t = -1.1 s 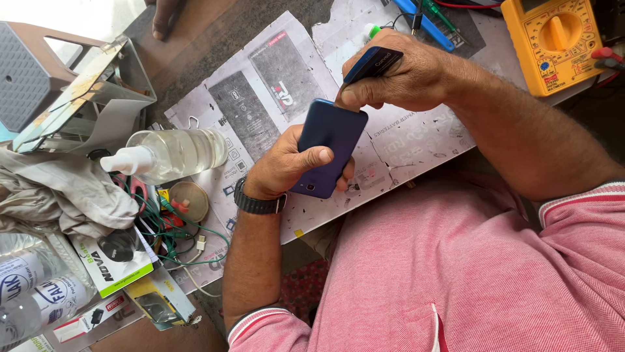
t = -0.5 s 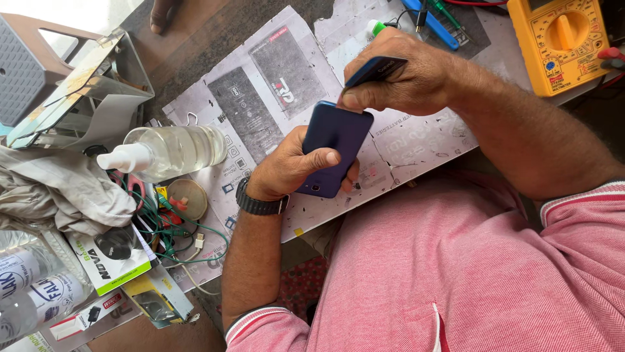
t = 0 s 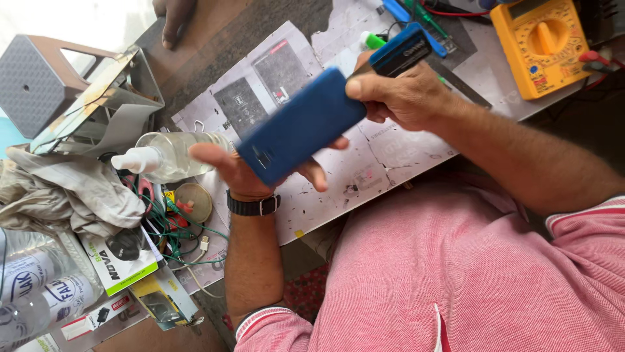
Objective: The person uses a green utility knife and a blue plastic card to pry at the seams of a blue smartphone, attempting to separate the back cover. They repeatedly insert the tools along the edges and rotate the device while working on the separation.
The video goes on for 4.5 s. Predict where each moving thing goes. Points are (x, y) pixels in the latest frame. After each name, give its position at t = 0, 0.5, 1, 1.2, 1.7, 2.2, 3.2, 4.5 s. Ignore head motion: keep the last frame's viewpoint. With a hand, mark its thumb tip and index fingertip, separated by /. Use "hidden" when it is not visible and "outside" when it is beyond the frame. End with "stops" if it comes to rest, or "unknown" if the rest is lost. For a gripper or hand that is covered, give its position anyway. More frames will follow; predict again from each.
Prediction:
blue smartphone: (301, 126) (226, 93) (239, 77) (238, 70) (243, 69) (242, 69) (283, 118) (299, 119)
blue and black pry card with metal tip: (393, 56) (348, 96) (331, 63) (330, 57) (329, 62) (332, 62) (354, 62) (367, 99)
left hand: (198, 144)/(312, 99) (181, 111)/(209, 48) (193, 75)/(221, 39) (199, 68)/(221, 35) (202, 57)/(228, 30) (201, 58)/(231, 29) (241, 116)/(234, 99) (315, 134)/(287, 102)
right hand: (352, 85)/(363, 93) (315, 106)/(319, 123) (299, 78)/(305, 97) (300, 67)/(302, 84) (300, 67)/(305, 91) (303, 67)/(310, 94) (328, 89)/(337, 104) (337, 110)/(342, 128)

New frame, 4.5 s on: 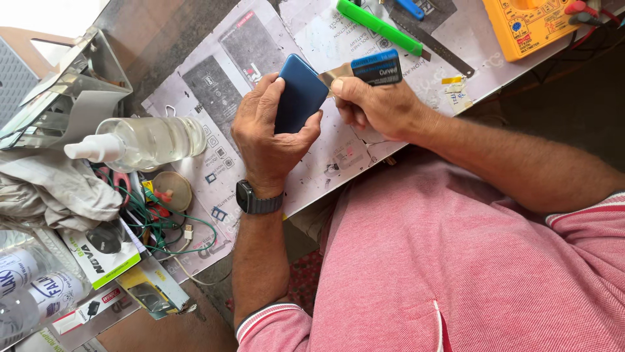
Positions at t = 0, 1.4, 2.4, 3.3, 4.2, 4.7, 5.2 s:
blue smartphone: (296, 98) (335, 147) (336, 171) (349, 144) stops
blue and black pry card with metal tip: (369, 71) (373, 74) (377, 80) (391, 76) (385, 76) (381, 80) (380, 80)
left hand: (314, 114)/(282, 80) (306, 121)/(321, 112) (298, 117)/(329, 120) (314, 112)/(343, 115) (316, 114)/(346, 118) stops
right hand: (336, 86)/(343, 105) (340, 107)/(331, 116) (343, 114)/(350, 121) (359, 100)/(353, 113) (356, 103)/(351, 115) (358, 106)/(361, 117) (355, 108)/(361, 122)

